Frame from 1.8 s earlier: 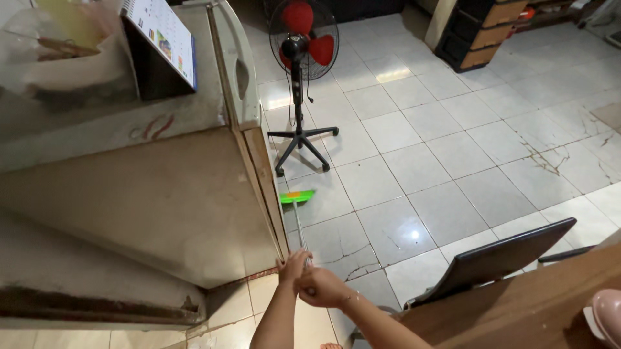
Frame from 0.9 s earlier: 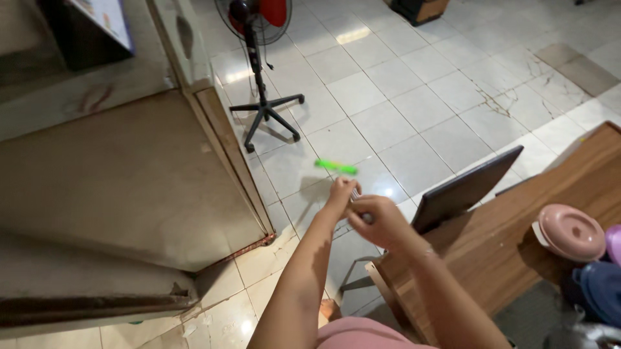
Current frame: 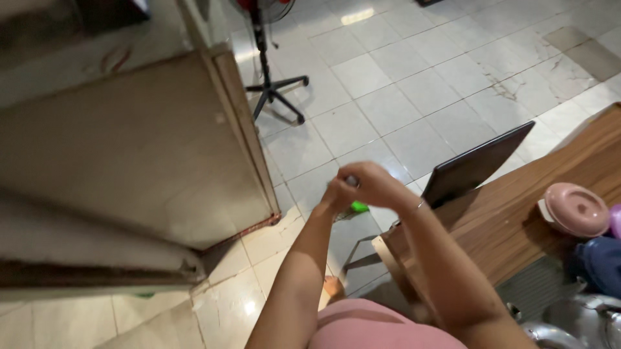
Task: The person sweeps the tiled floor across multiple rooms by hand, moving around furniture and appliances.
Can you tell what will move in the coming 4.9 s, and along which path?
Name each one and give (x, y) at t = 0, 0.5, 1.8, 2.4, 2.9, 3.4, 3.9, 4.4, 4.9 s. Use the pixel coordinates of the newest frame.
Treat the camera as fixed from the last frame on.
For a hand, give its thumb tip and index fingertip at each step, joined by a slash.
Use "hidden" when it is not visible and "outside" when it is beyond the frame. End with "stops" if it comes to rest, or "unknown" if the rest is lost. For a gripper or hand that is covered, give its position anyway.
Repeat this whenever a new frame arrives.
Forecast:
broom with green head and metal handle: (358, 207) (313, 256) outside (271, 305) outside outside outside (315, 328) outside
left hand: (354, 181)/(360, 179) (317, 204)/(316, 196) (196, 312)/(192, 310) (274, 262)/(264, 245) (199, 314)/(200, 313) (224, 291)/(219, 296) (216, 308)/(213, 310) (328, 276)/(315, 286) (240, 288)/(236, 285)
right hand: (336, 187)/(338, 183) (285, 218)/(292, 218) outside (183, 307)/(197, 301) (158, 325)/(170, 329) (154, 298)/(161, 302) (208, 273)/(213, 286) (251, 278)/(267, 282) (190, 299)/(194, 306)

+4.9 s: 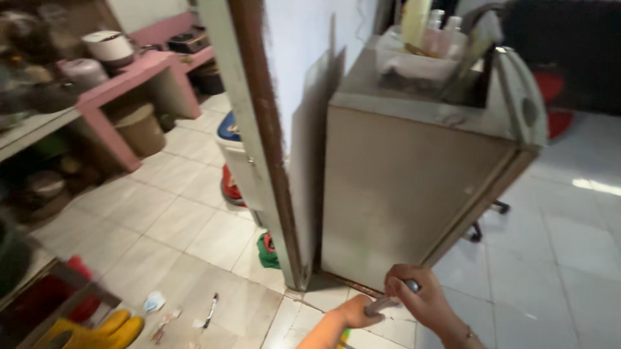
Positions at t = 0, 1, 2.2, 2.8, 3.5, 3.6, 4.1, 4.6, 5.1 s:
broom with green head and metal handle: (344, 336) (270, 282) outside outside (211, 324) (211, 331) (206, 262) (120, 263) outside
left hand: (380, 320)/(374, 314) (310, 261)/(307, 269) (317, 289)/(314, 284) (284, 267)/(272, 267) (239, 260)/(235, 261) (242, 252)/(238, 254) (221, 243)/(219, 237) (190, 232)/(186, 234) (172, 293)/(169, 292)
right hand: (396, 284)/(393, 291) (357, 254)/(365, 255) (327, 268)/(337, 254) (281, 223)/(297, 229) (201, 236)/(225, 237) (190, 216)/(220, 219) (158, 241)/(179, 237) (136, 198)/(135, 191) (116, 258)/(132, 253)

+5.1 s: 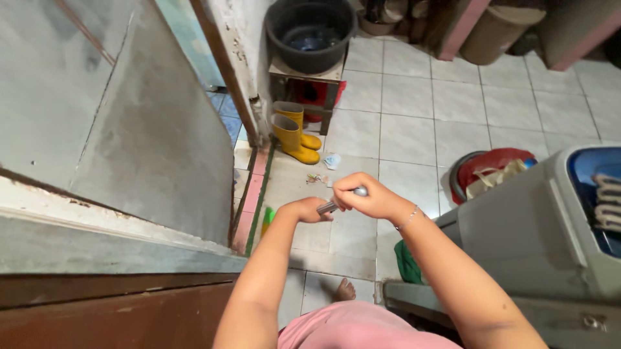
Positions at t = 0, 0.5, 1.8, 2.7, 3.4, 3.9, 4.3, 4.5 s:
broom with green head and metal handle: (268, 222) (284, 197) (291, 80) (342, 67) (318, 118) (362, 71) (313, 120) (337, 104)
left hand: (332, 220)/(333, 214) (350, 193)/(345, 188) (345, 95)/(342, 91) (375, 88)/(370, 81) (374, 105)/(369, 105) (410, 85)/(405, 83) (382, 123)/(381, 124) (402, 113)/(401, 116)
right hand: (341, 193)/(352, 202) (394, 152)/(398, 161) (367, 20)/(369, 34) (382, 15)/(387, 29) (404, 21)/(400, 31) outside/(444, 6) (430, 34)/(421, 49) (446, 27)/(436, 42)

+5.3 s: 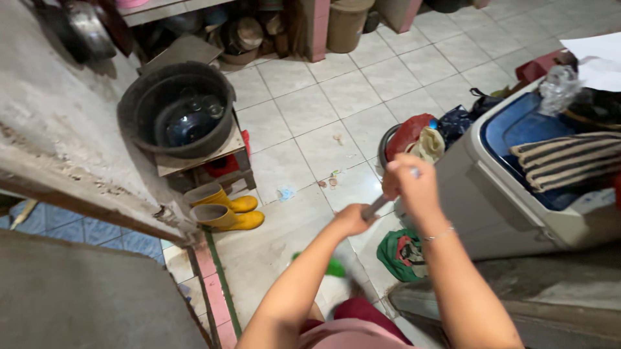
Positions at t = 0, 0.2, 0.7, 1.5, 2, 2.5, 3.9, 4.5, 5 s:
broom with green head and metal handle: (332, 267) (315, 219) (346, 193) (427, 258) (419, 204) (435, 186) (420, 91) (495, 86) (444, 69)
left hand: (378, 217)/(371, 216) (355, 194)/(356, 197) (402, 197)/(400, 193) (454, 249)/(449, 247) (450, 220)/(450, 212) (465, 187)/(463, 184) (451, 131)/(447, 131) (492, 109)/(485, 113) (464, 103)/(460, 104)
right hand: (392, 163)/(396, 184) (353, 185)/(360, 195) (434, 177)/(431, 188) (496, 229)/(506, 248) (494, 218)/(494, 224) (503, 144)/(507, 158) (496, 83)/(499, 94) (522, 54)/(524, 63) (520, 51)/(520, 61)

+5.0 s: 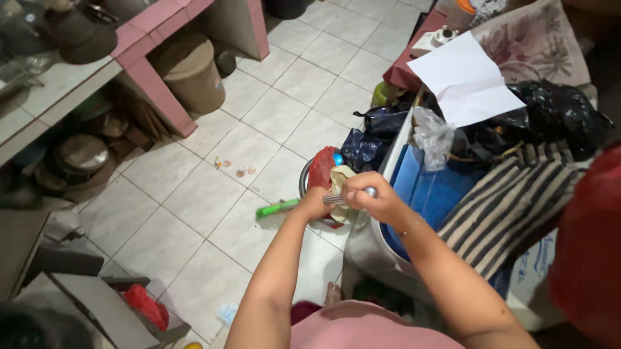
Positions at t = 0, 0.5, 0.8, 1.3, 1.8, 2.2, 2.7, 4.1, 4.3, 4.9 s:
broom with green head and metal handle: (278, 208) (281, 193) (256, 137) (252, 182) (162, 127) (80, 205) (105, 223) (98, 281) outside (126, 278)
black and white marker pen: hidden (288, 166) (243, 102) (254, 114) stops
left hand: (336, 204)/(333, 205) (338, 184)/(335, 184) (305, 165)/(298, 168) (303, 163)/(301, 162) (227, 115)/(227, 106) (165, 139)/(162, 146) (158, 178)/(155, 177) (109, 191)/(109, 195) (126, 242)/(126, 249) (144, 221)/(141, 222)
right hand: (351, 192)/(360, 202) (343, 150)/(343, 160) (295, 161)/(298, 163) (284, 115)/(290, 127) (148, 86)/(161, 86) (115, 85)/(126, 89) (125, 141)/(130, 149) (14, 124)/(32, 125) (59, 183)/(70, 181) (64, 217)/(82, 218)

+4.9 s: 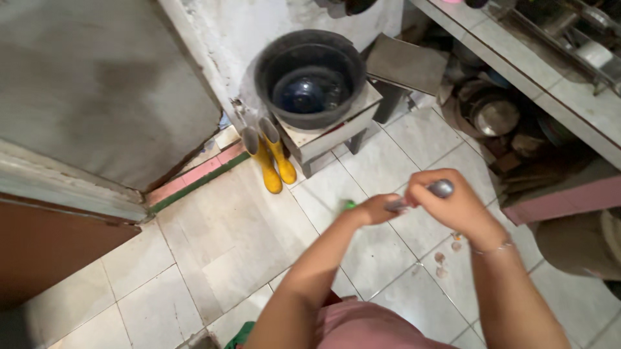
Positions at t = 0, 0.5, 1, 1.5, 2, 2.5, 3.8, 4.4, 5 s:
broom with green head and metal handle: (350, 206) (269, 208) (286, 217) (307, 186) (431, 210) (304, 186) (347, 119) (462, 160) (429, 68)
small brownish peel scraps: (447, 252) (447, 252) (447, 252) (447, 252) (447, 252) (447, 252) (447, 252) (466, 179) (519, 116)
left hand: (404, 212)/(403, 207) (350, 201)/(350, 198) (355, 207)/(356, 203) (383, 203)/(378, 195) (439, 222)/(438, 219) (390, 194)/(385, 194) (408, 143)/(405, 141) (480, 158)/(477, 163) (481, 99)/(479, 94)
right hand: (417, 189)/(414, 203) (389, 191)/(384, 200) (363, 182)/(364, 197) (406, 193)/(403, 206) (449, 183)/(443, 197) (437, 176)/(432, 187) (465, 98)/(442, 121) (470, 70)/(466, 91) (588, 17)/(559, 34)

